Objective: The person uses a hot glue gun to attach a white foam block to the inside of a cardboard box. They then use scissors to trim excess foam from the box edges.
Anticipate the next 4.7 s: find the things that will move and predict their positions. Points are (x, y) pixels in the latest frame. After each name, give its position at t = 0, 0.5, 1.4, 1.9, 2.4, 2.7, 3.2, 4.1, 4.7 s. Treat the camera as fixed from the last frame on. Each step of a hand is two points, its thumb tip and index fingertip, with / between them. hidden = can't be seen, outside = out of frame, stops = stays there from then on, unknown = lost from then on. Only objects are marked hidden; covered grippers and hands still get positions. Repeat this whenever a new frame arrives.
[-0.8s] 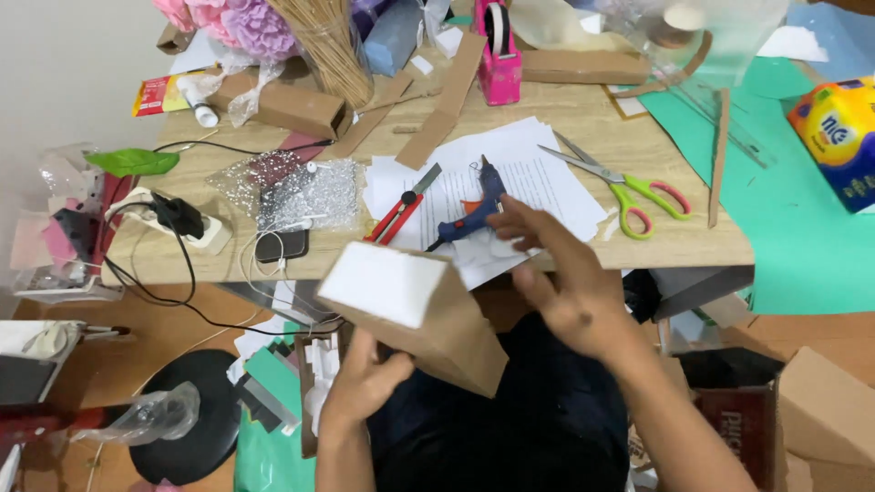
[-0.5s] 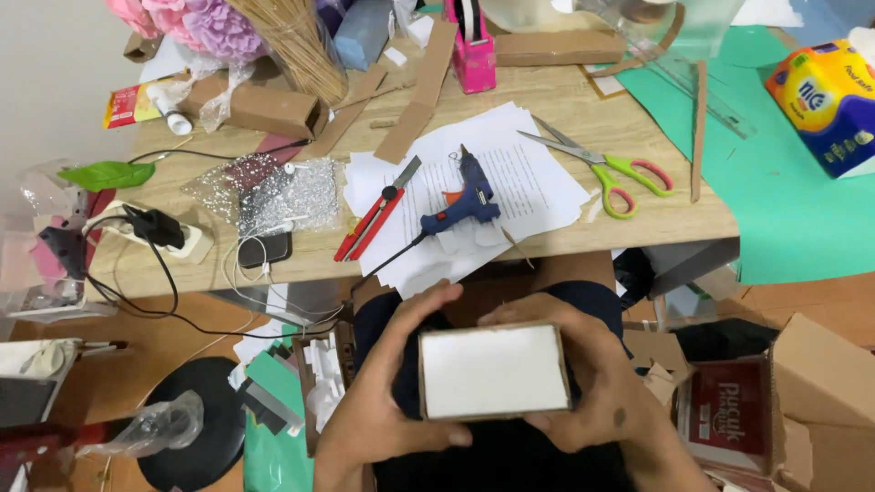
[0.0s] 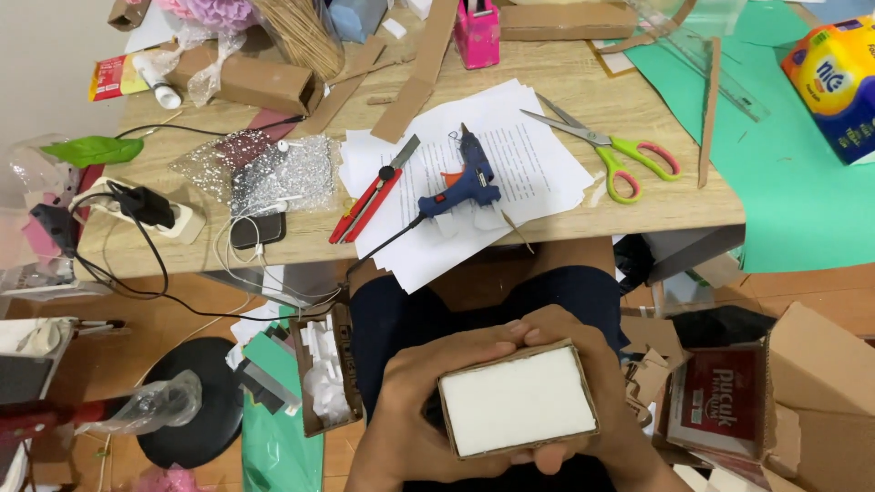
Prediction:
long cardboard box with white foam insert: (518, 400) (528, 399) (533, 289) (503, 256) (320, 292) (308, 271) (294, 259) (329, 226) (309, 238)
green-handled scissors: (604, 144) (604, 144) (604, 144) (604, 144) (604, 144) (604, 144) (619, 130) (507, 308) (521, 299)
left hand: (533, 450)/(512, 344) (534, 442)/(522, 341) (531, 321)/(494, 267) (569, 457)/(556, 423) (445, 339)/(436, 272) (432, 315)/(397, 257) (413, 306)/(398, 245) (435, 286)/(430, 232) (433, 296)/(405, 234)
right hand: (553, 465)/(539, 341) (551, 461)/(540, 339) (538, 309)/(565, 234) (599, 288)/(623, 233) (581, 222)/(606, 169) (634, 176)/(643, 121) (656, 161)/(638, 117) (489, 362)/(486, 275) (483, 349)/(492, 300)

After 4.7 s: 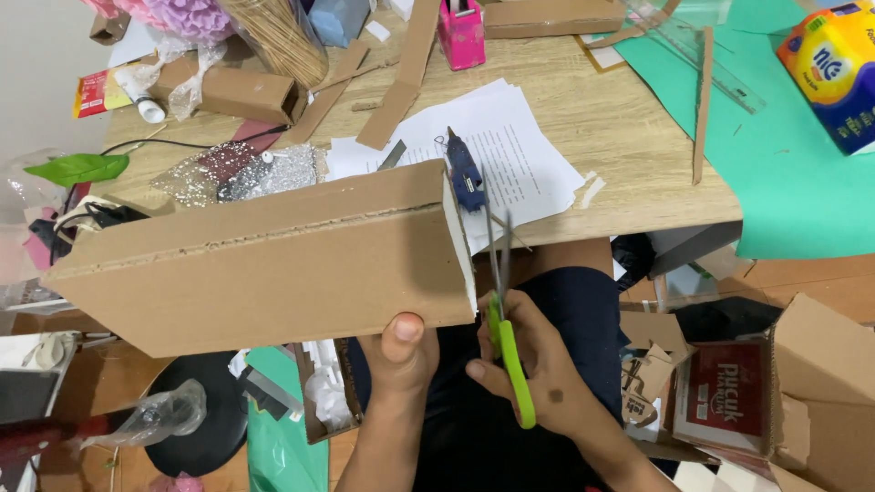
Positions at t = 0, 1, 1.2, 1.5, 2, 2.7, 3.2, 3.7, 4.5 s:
long cardboard box with white foam insert: (273, 262) (307, 264) (324, 264) (325, 264) (373, 222) (337, 101) (534, 91) (537, 109) (537, 109)
green-handled scissors: (502, 314) (500, 309) (506, 308) (505, 299) (553, 266) (695, 236) (673, 249) (638, 237) (498, 283)
left hand: (412, 314)/(384, 247) (425, 317)/(409, 257) (436, 323)/(439, 274) (435, 319)/(428, 266) (464, 275)/(467, 226) (470, 175)/(428, 144) (559, 121)/(530, 91) (599, 278)/(600, 254) (490, 291)/(507, 296)
right hand: (469, 362)/(478, 311) (459, 355)/(470, 310) (461, 349)/(472, 304) (461, 345)/(474, 300) (524, 335)/(502, 285) (709, 346)/(622, 281) (657, 340)/(617, 294) (558, 287)/(671, 225) (532, 306)/(561, 322)

